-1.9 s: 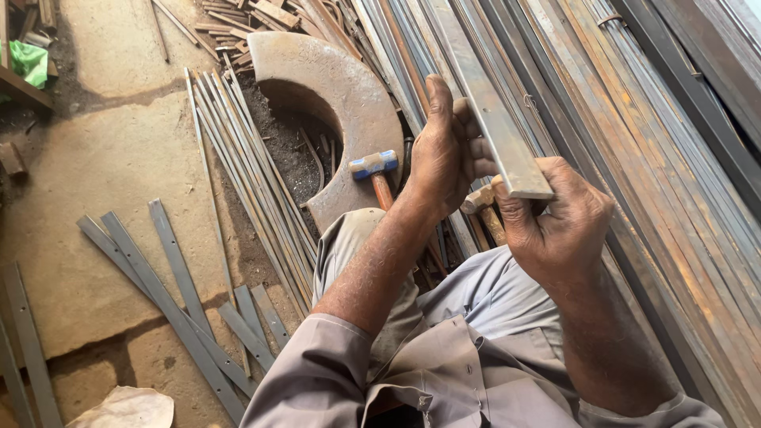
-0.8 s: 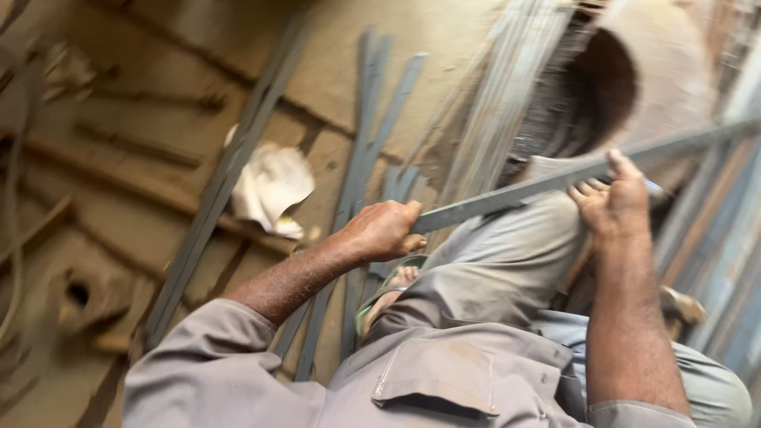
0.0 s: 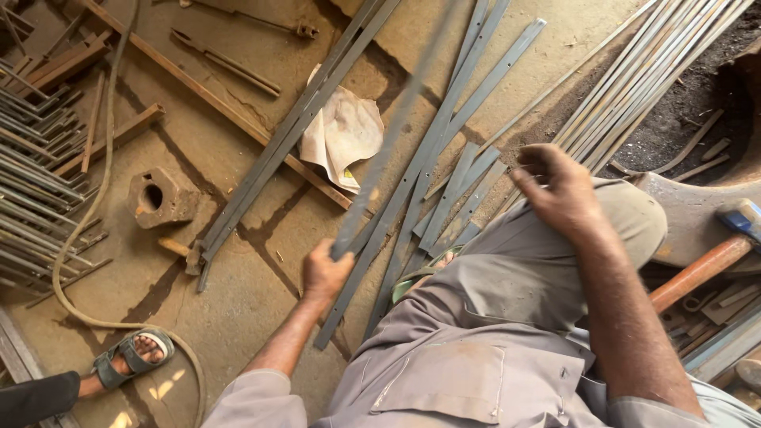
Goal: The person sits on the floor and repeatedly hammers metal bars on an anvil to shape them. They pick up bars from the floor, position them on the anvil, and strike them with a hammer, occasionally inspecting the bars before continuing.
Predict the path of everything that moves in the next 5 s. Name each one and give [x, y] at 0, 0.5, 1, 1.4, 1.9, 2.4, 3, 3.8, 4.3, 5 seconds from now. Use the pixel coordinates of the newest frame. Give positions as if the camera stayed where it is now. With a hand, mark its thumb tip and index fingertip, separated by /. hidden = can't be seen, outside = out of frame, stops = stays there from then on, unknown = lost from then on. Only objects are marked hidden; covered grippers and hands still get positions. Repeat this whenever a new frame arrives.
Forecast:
flat steel bar with holes: [398, 119] [310, 104] [446, 66] stops
flat steel bar with holes: [413, 170] [413, 170] [447, 127] [478, 122] [517, 140] [581, 215] [591, 208] [594, 203] [707, 194] outside
small blue-headed hammer: [711, 259] [711, 259] [711, 259] [711, 259] [682, 255] [678, 278] [728, 245] [746, 236] [721, 267] outside
left hand: [350, 254]/[341, 246] [263, 199]/[244, 197] [387, 227]/[373, 215] [385, 225]/[371, 219] [343, 189]/[336, 203] [333, 196]/[315, 195] [337, 198]/[327, 191] [340, 196]/[333, 189] [470, 195]/[466, 175] [530, 188]/[528, 164]
right hand: [516, 176]/[525, 154] [541, 214]/[548, 197] [543, 212]/[551, 199] [639, 260]/[667, 251] [639, 253]/[641, 264] [657, 257]/[646, 261] [679, 244]/[707, 245] [684, 230]/[708, 234] [635, 248]/[673, 253] [594, 340]/[616, 336]

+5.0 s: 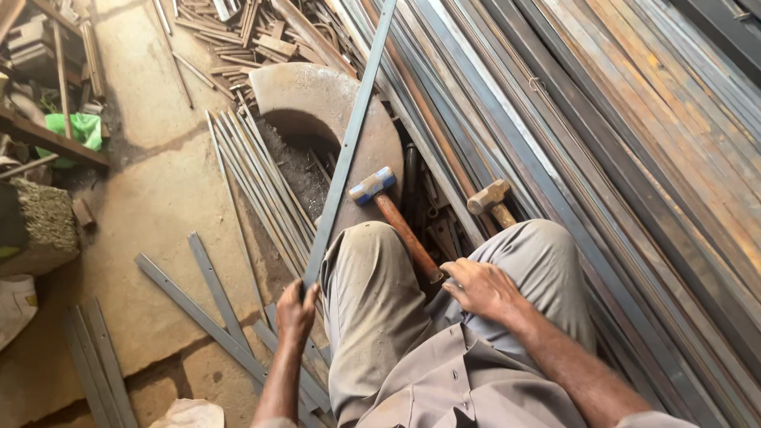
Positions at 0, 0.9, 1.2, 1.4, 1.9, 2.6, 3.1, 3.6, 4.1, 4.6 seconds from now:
flat steel bar with holes: [352, 137] [435, 139] [439, 129] [439, 130] [336, 175] [347, 171] [346, 178] [336, 204] stops
small blue-headed hammer: [395, 219] [395, 219] [395, 219] [395, 219] [395, 219] [395, 219] [395, 219] [401, 225] [431, 237] [426, 239]
long-handled rusty sledgehammer: [501, 212] [501, 212] [501, 212] [501, 212] [501, 212] [501, 212] [565, 208] [528, 219] [528, 219] [537, 221]
left hand: [319, 283]/[302, 275] [432, 126]/[453, 133] [433, 114]/[463, 120] [433, 113]/[463, 118] [319, 221]/[323, 230] [335, 239]/[327, 255] [338, 238]/[321, 252] [395, 195]/[380, 174] [434, 208]/[434, 193] [434, 202]/[438, 192]
right hand: [446, 288]/[446, 270] [440, 237]/[471, 214] [443, 213]/[475, 196] [442, 210]/[474, 199] [521, 207]/[527, 196] [544, 237]/[550, 243] [603, 222]/[599, 205] [569, 204]/[575, 191] [459, 268]/[458, 253] [573, 242]/[578, 228]

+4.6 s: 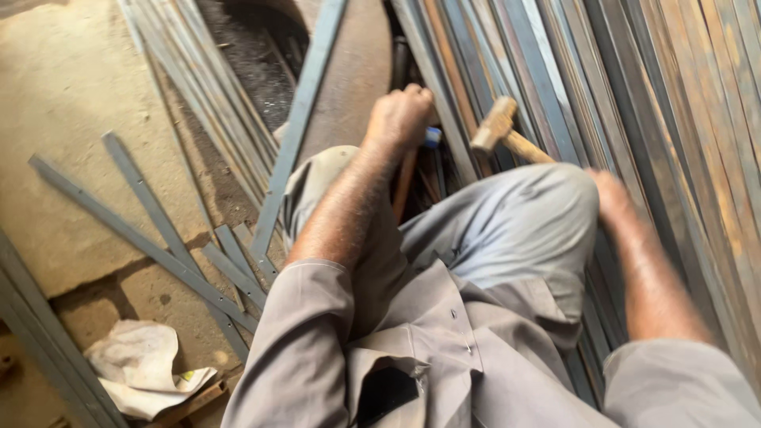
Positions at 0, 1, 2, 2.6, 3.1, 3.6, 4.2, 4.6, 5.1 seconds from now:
flat steel bar with holes: [302, 107] [302, 107] [302, 107] [329, 57] [327, 47] [336, 61] [337, 65] [339, 72] [336, 71]
long-handled rusty sledgehammer: [535, 155] [545, 189] outside [411, 141] [411, 141] [408, 116] [395, 106] outside [422, 13]
left hand: [418, 119]/[424, 106] [557, 159]/[532, 155] [294, 77]/[291, 37] [295, 178]/[289, 177] [282, 178]/[273, 169] [306, 185]/[283, 181] [287, 203]/[274, 185] [291, 202]/[274, 182] [282, 228]/[265, 206]
right hand: [561, 178]/[568, 164] [528, 194]/[533, 179] outside [379, 128]/[403, 107] [384, 133]/[396, 112] [408, 103]/[411, 112] [378, 81]/[385, 86] outside [425, 15]/outside

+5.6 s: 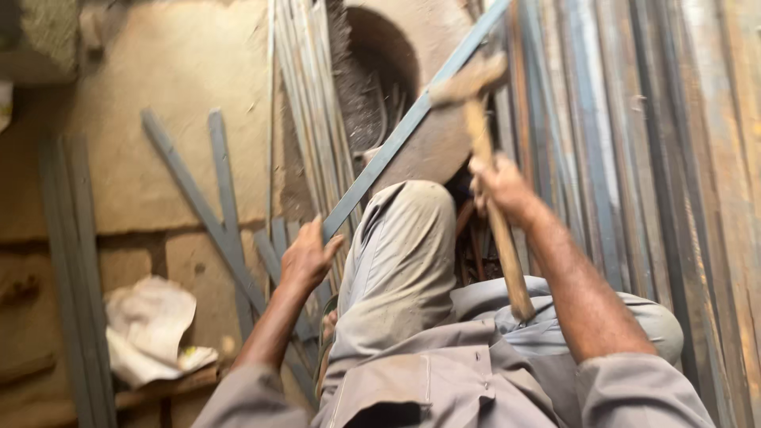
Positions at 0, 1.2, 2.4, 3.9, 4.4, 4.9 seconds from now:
flat steel bar with holes: [411, 121] [593, 67] [445, 92] [446, 94] [443, 93] [453, 75]
long-handled rusty sledgehammer: [491, 184] [497, 261] [481, 233] [468, 153] [463, 177] [475, 232]
left hand: [339, 237]/[315, 216] [568, 69]/[594, 95] [377, 170]/[357, 153] [335, 186]/[333, 166] [332, 192]/[328, 171] [355, 193]/[336, 206]
right hand: [465, 163]/[470, 165] [578, 189]/[591, 193] [449, 193]/[453, 198] [449, 148]/[463, 121] [439, 169]/[453, 149] [453, 203]/[449, 202]

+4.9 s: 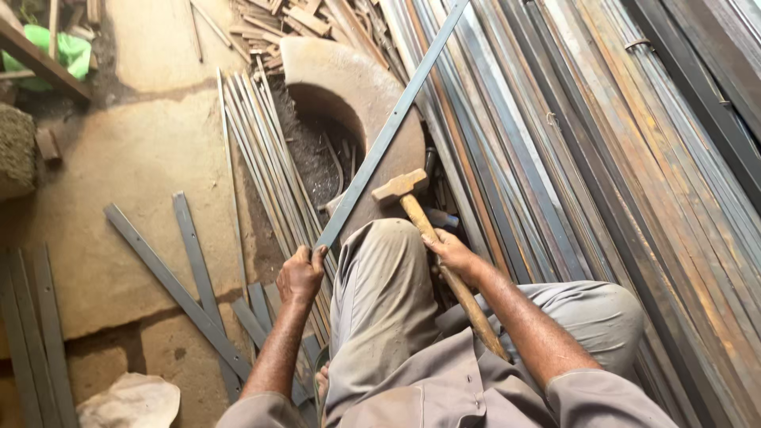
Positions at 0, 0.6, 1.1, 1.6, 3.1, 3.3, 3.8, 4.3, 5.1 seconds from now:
flat steel bar with holes: [392, 124] [436, 149] [518, 134] [476, 160] [342, 216] [319, 243] [317, 253] [305, 260] [302, 270]
long-handled rusty sledgehammer: [442, 256] [454, 275] [454, 275] [454, 275] [455, 268] [458, 261] [470, 129] [473, 146] [469, 132]
left hand: [325, 244]/[310, 261] [422, 225]/[430, 227] [499, 147]/[535, 167] [471, 122]/[487, 153] [292, 295]/[291, 314] [285, 287]/[280, 312] [264, 316]/[258, 298] [249, 330]/[247, 305] [242, 347]/[239, 319]
right hand: [418, 234]/[415, 235] [458, 263]/[462, 241] [516, 215]/[543, 209] [462, 255]/[488, 251] [427, 233]/[422, 241] [427, 234]/[429, 235] [452, 149]/[463, 116] [458, 142]/[462, 131] [452, 152]/[481, 117]

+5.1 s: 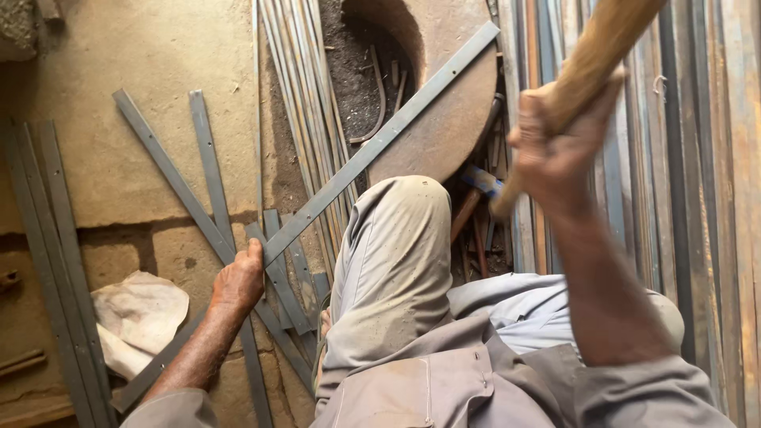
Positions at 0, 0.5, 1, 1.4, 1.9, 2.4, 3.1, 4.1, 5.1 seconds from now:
flat steel bar with holes: [321, 200] [361, 162] [373, 146] [431, 50] [533, 115] [620, 94] [637, 80] [358, 158] [352, 174]
long-handled rusty sledgehammer: [573, 95] [487, 237] [475, 230] [478, 232] [506, 265] [506, 265] [506, 265] [506, 265] [468, 154]
left hand: [252, 266]/[251, 238] [298, 242]/[295, 226] [311, 264]/[304, 267] [339, 169]/[331, 179] [523, 132]/[524, 147] [590, 58]/[621, 82] [586, 23]/[610, 46] [263, 265]/[258, 295] [245, 293]/[240, 323]
right hand: [535, 113]/[590, 74] [462, 209]/[466, 202] [473, 213]/[463, 219] [471, 207]/[461, 214] [489, 251]/[522, 211] [594, 189]/[633, 174] [613, 183]/[623, 160] [479, 223]/[487, 205] [445, 143]/[459, 118]

